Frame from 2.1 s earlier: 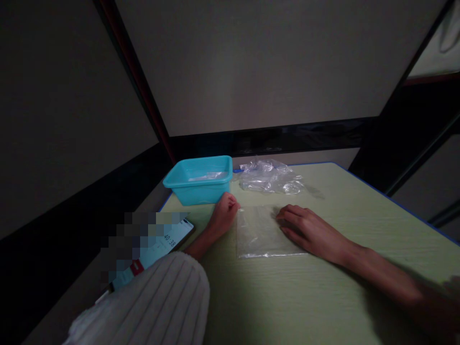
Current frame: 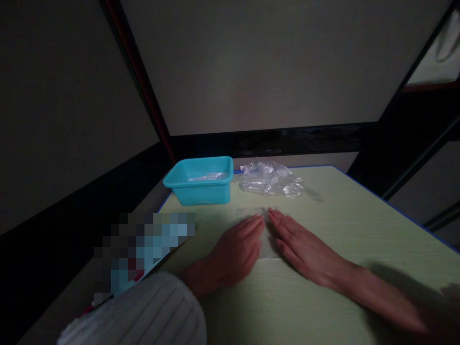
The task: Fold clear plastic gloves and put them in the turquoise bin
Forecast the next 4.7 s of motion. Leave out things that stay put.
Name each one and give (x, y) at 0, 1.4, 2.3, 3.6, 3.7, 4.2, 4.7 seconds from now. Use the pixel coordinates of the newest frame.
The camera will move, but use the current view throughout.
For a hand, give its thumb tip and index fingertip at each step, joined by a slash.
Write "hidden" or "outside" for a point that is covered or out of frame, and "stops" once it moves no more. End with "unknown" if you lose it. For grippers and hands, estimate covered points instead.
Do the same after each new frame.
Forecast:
left hand: (258, 244)/(268, 224) (238, 260)/(245, 272) (235, 257)/(248, 262) (237, 262)/(236, 269) (237, 262)/(237, 269) (231, 260)/(242, 264) (246, 260)/(250, 259)
right hand: (274, 243)/(263, 217) (278, 259)/(268, 223) (295, 253)/(279, 256) (294, 251)/(284, 258) (293, 251)/(287, 260) (297, 251)/(294, 263) (294, 244)/(292, 251)

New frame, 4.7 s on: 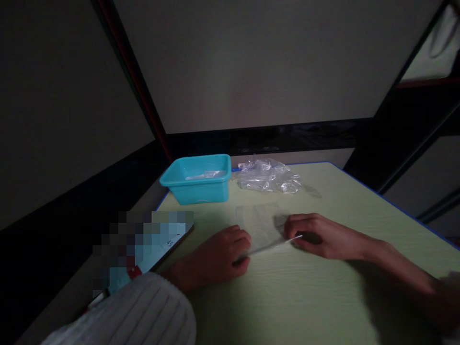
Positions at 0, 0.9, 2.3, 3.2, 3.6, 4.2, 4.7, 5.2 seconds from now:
clear plastic glove: (262, 229) (268, 221) (271, 251) (265, 251) (266, 251) (266, 250) (273, 250) (283, 254)
left hand: (246, 258)/(249, 257) (238, 231)/(244, 234) (238, 225)/(234, 228) (231, 221)/(231, 215) (232, 224)/(237, 220) (234, 225)/(239, 221) (239, 239)/(248, 226) (248, 265)/(267, 245)
right hand: (293, 240)/(292, 247) (297, 214)/(295, 221) (280, 216)/(287, 219) (293, 242)/(289, 224) (297, 236)/(294, 228) (293, 223)/(282, 218) (288, 221)/(272, 208) (281, 222)/(266, 210)

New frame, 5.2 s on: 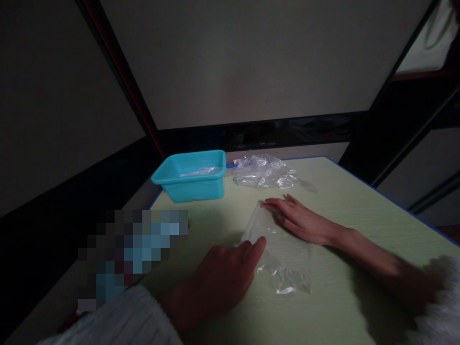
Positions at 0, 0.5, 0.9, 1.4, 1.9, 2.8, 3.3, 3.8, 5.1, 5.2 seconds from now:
clear plastic glove: (279, 249) (289, 263) (290, 264) (283, 257) (274, 243) stops
left hand: (244, 262)/(263, 241) (264, 311)/(293, 301) (255, 263)/(259, 232) (253, 272)/(249, 224) (248, 258)/(248, 218) (255, 272)/(258, 230) unknown
right hand: (277, 217)/(262, 206) (275, 229)/(255, 217) (283, 217)/(264, 204) (293, 209)/(275, 196) (290, 209)/(286, 212) (280, 235)/(284, 225) (284, 264)/(282, 234) (286, 261)/(281, 233) (293, 262)/(319, 265) (293, 262)/(321, 265)

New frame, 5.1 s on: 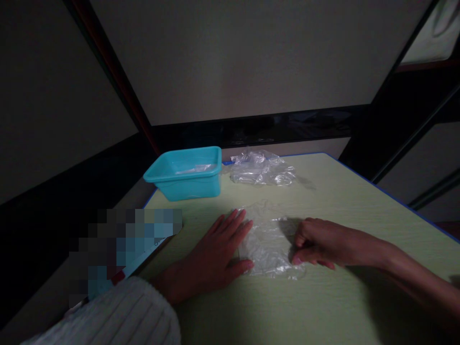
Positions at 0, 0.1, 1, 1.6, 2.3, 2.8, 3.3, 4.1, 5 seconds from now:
right hand: (290, 262)/(317, 264) (290, 262)/(319, 265) (288, 258)/(314, 256) (287, 254)/(313, 258) (252, 280)/(243, 225) (267, 255)/(259, 210) (267, 236)/(263, 202) (277, 237)/(268, 217) (304, 258)/(299, 273)

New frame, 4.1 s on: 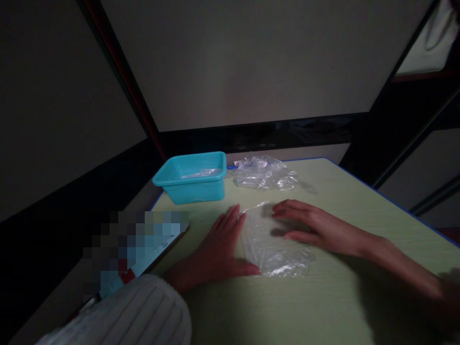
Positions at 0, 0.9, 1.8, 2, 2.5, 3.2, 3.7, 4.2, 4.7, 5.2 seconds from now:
left hand: (258, 276)/(246, 217) (260, 284)/(263, 274) (257, 269)/(261, 271) (256, 272)/(262, 272) (251, 258)/(258, 266) (254, 259)/(263, 263) (259, 248)/(247, 250) (251, 237)/(244, 234) (240, 233)/(232, 213) (240, 233)/(235, 213)
right hand: (280, 239)/(271, 221) (307, 261)/(303, 275) (311, 258)/(299, 267) (311, 256)/(297, 264) (299, 267)/(284, 263) (296, 246)/(293, 253) (288, 237)/(294, 242) (279, 234)/(282, 230) (278, 230)/(275, 215) (282, 229)/(277, 213)

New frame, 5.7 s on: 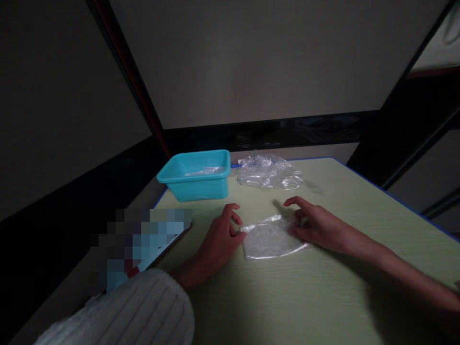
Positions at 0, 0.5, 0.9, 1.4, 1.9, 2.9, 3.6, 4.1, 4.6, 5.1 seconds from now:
left hand: (241, 234)/(241, 212) (256, 247)/(267, 243) (258, 255)/(268, 242) (247, 252)/(266, 240) (259, 287)/(263, 238) (226, 247)/(237, 246) (229, 244)/(243, 243) stops
right hand: (290, 227)/(283, 209) (294, 218)/(287, 215) (292, 224)/(290, 225) (289, 226)/(289, 228) (289, 226)/(285, 227) (264, 278)/(248, 240) (264, 279)/(243, 237) stops

